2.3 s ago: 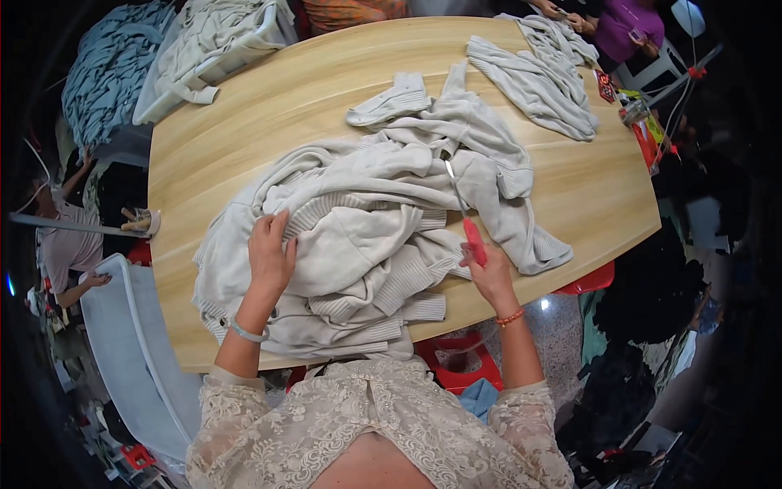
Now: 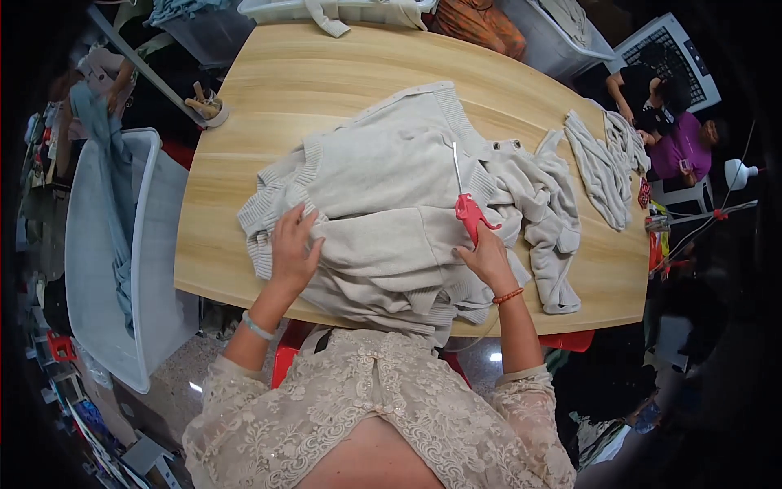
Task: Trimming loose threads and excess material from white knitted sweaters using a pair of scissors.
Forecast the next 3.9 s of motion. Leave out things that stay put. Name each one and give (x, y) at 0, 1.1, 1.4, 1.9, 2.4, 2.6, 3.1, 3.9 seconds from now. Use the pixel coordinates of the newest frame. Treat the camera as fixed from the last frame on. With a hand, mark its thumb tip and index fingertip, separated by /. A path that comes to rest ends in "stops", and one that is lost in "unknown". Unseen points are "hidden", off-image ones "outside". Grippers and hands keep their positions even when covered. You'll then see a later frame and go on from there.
red-handled tool with metal tip: (468, 210) (461, 316) (436, 264) (435, 287) (517, 205) (516, 238) (510, 292) (442, 268)
white knitted buttoned cardigan: (379, 226) (392, 248) (398, 226) (375, 252) (382, 242) (388, 236) (386, 225) (377, 221)
left hand: (319, 241)/(318, 216) (359, 259)/(359, 236) (382, 268)/(384, 255) (237, 262)/(236, 256) (257, 211)/(256, 204) (300, 219)/(297, 197) (455, 261)/(468, 239) (371, 232)/(365, 199)
right hand: (460, 249)/(473, 231) (453, 344)/(455, 338) (420, 290)/(420, 268) (437, 309)/(444, 301) (510, 232)/(519, 231) (530, 253)/(534, 256) (507, 304)/(513, 298) (442, 284)/(453, 276)

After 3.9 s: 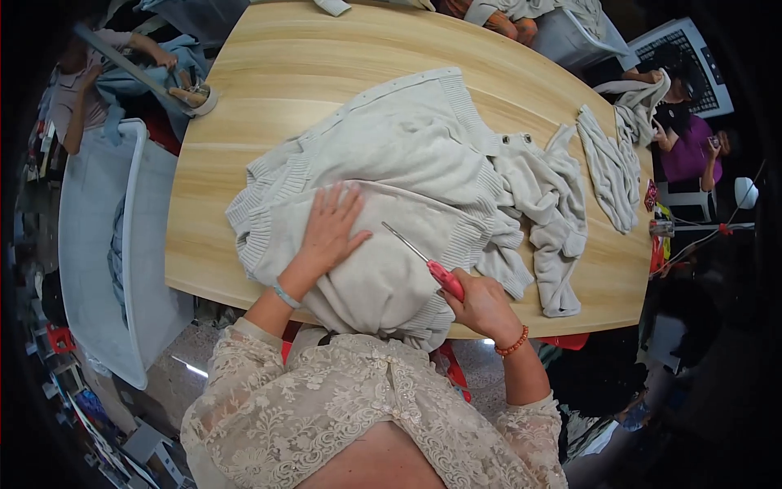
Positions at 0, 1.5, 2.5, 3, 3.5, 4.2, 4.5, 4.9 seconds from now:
red-handled tool with metal tip: (441, 276) (480, 290) (515, 238) (414, 120) (552, 224) (409, 302) (356, 293) (408, 323)
white knitted buttoned cardigan: (373, 220) (385, 202) (390, 203) (373, 213) (393, 211) (382, 225) (381, 222) (384, 218)
left hand: (367, 232)/(360, 197) (325, 142)/(309, 125) (367, 309)/(375, 303) (354, 312)/(365, 304) (260, 215)/(268, 207) (283, 241)/(285, 233) (284, 243)/(286, 230) (334, 260)/(336, 245)
right hand: (441, 293)/(452, 284) (476, 292)/(482, 277) (496, 248)/(499, 251) (412, 141)/(418, 137) (529, 247)/(533, 252) (420, 317)/(420, 299) (375, 312)/(372, 293) (409, 340)/(417, 327)

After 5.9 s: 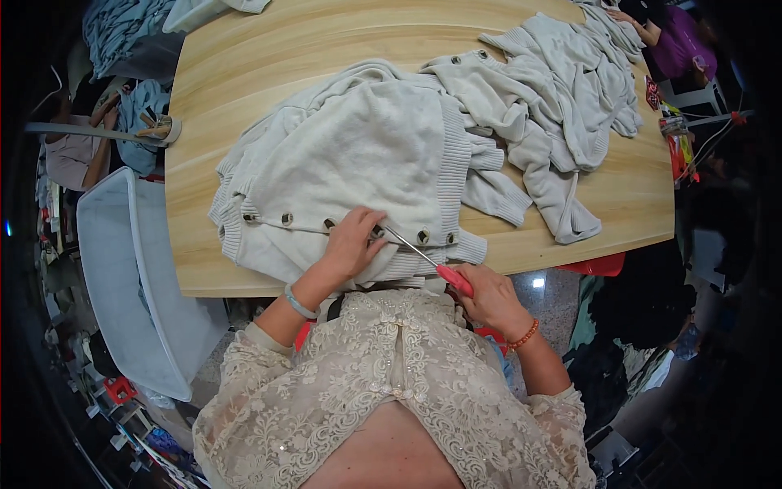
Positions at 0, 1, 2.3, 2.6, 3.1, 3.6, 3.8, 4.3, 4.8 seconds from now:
red-handled tool with metal tip: (451, 276) (477, 283) (572, 124) (573, 126) (655, 190) (569, 176) (550, 186) (548, 204) (586, 175)
white knitted buttoned cardigan: (354, 171) (369, 169) (387, 155) (388, 146) stops
white knitted buttoned cardigan: (507, 112) (507, 112) (507, 112) (513, 116) (518, 135) (511, 188) (508, 192) (515, 182) (553, 141)
white knitted buttoned cardigan: (565, 88) (565, 88) (565, 88) (582, 81) (589, 85) stops
left hand: (382, 240)/(382, 218) (407, 251)/(409, 244) (469, 255)/(467, 243) (471, 233)/(470, 221) (506, 123)/(508, 97) (489, 229)/(483, 220) (513, 191)/(503, 174) (513, 209)/(526, 208) (612, 55)/(627, 52)
right hand: (457, 291)/(456, 276) (485, 295)/(487, 284) (555, 142)/(567, 143) (565, 141)/(568, 145) (640, 191)/(636, 193) (558, 196)/(562, 186) (535, 209)/(544, 197) (533, 230)/(537, 205) (570, 197)/(580, 180)

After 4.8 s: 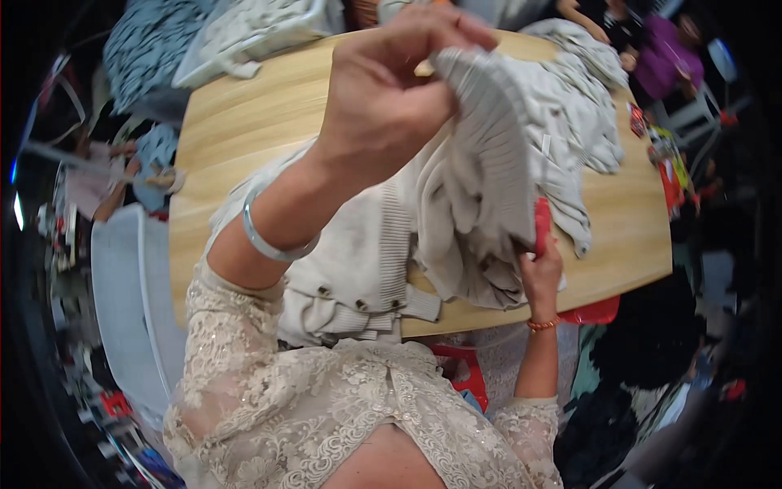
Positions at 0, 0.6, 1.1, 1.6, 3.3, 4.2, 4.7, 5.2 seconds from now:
red-handled tool with metal tip: (541, 224) (407, 218) (341, 244) (387, 127) (382, 226) (448, 269) (394, 291) (306, 307)
white knitted buttoned cardigan: (477, 196) (295, 221) (309, 219) (294, 235) (283, 247) (308, 241) (305, 244) (294, 249)
left hand: (461, 91)/(470, 81) (169, 268)/(163, 256) (307, 286)/(309, 271) (237, 334)/(243, 329) (197, 301)/(199, 294) (363, 267)/(372, 242) (374, 258)/(377, 220) (262, 286)/(248, 260)
right hand: (524, 249)/(535, 230) (400, 251)/(400, 227) (339, 275)/(353, 256) (369, 162)/(385, 159) (382, 256)/(381, 243) (452, 281)/(455, 264) (399, 308)/(402, 289) (317, 321)/(315, 303)

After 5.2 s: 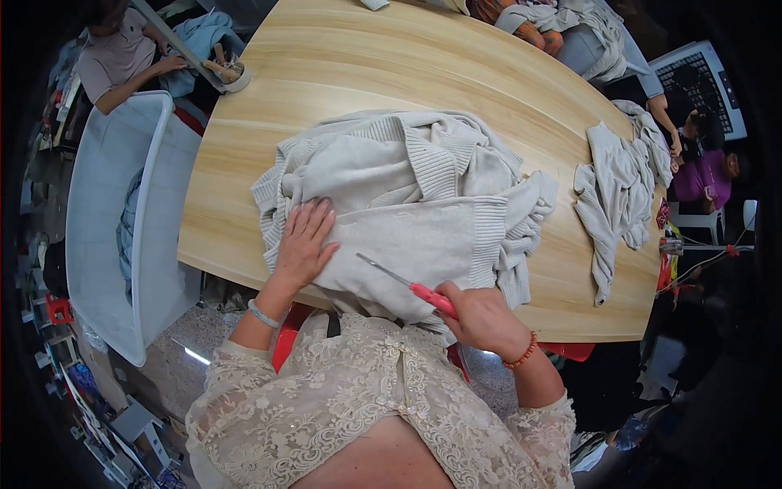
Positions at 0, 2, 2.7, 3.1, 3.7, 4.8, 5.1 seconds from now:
red-handled tool with metal tip: (429, 296) (479, 105) (572, 207) (526, 267) (401, 300) (459, 331) (451, 323)
white knitted buttoned cardigan: (397, 220) (406, 202) (415, 205) (397, 213) (387, 204) (398, 207) (406, 199)
left hand: (337, 247)/(333, 213) (334, 297)/(351, 282) (292, 234)/(306, 222) (318, 263)/(323, 249) (326, 256)/(320, 248) (395, 245)/(404, 235) (390, 261)/(398, 245)
right hand: (441, 314)/(443, 295) (457, 131)/(475, 139) (549, 221)/(562, 237) (527, 277)/(535, 266) (411, 315)/(411, 299) (460, 348)/(465, 336) (453, 342)/(459, 331)

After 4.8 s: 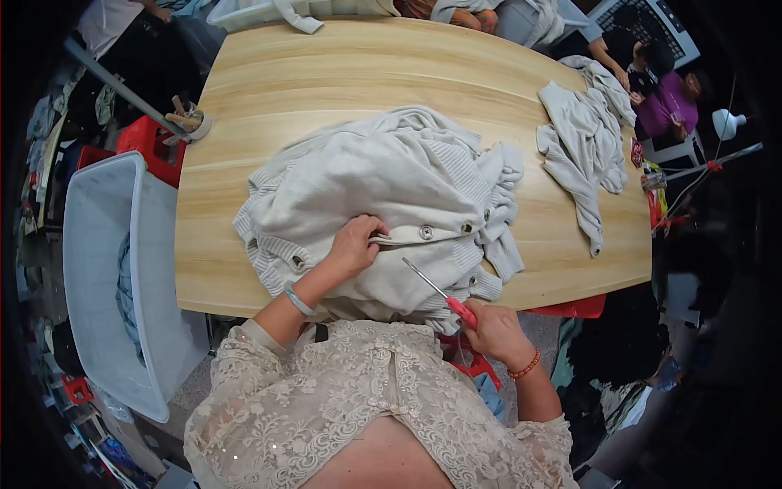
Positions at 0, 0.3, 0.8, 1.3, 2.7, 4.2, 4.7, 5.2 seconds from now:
red-handled tool with metal tip: (459, 309) (449, 304) (482, 301) (504, 292) (515, 293) (536, 212) (463, 157) (435, 132)
white knitted buttoned cardigan: (373, 208) (381, 198) (377, 209) (387, 198) (385, 209) (370, 214) (350, 180) (346, 97)
stack of white knitted sweaters: (373, 232) (373, 232) (373, 232) (373, 232) (373, 232) (385, 233) (375, 209) (363, 167)
left hand: (378, 243)/(383, 231) (376, 259)/(380, 242) (419, 252)/(423, 234) (451, 248)/(458, 229) (448, 237)/(449, 232) (377, 296)/(331, 302) (348, 238)/(314, 237) (291, 117)/(263, 114)
right hand: (465, 325)/(466, 313) (456, 321)/(460, 309) (491, 315)/(486, 296) (508, 304)/(505, 289) (519, 303)/(518, 291) (524, 221)/(528, 226) (451, 194)/(465, 167) (420, 152)/(427, 150)

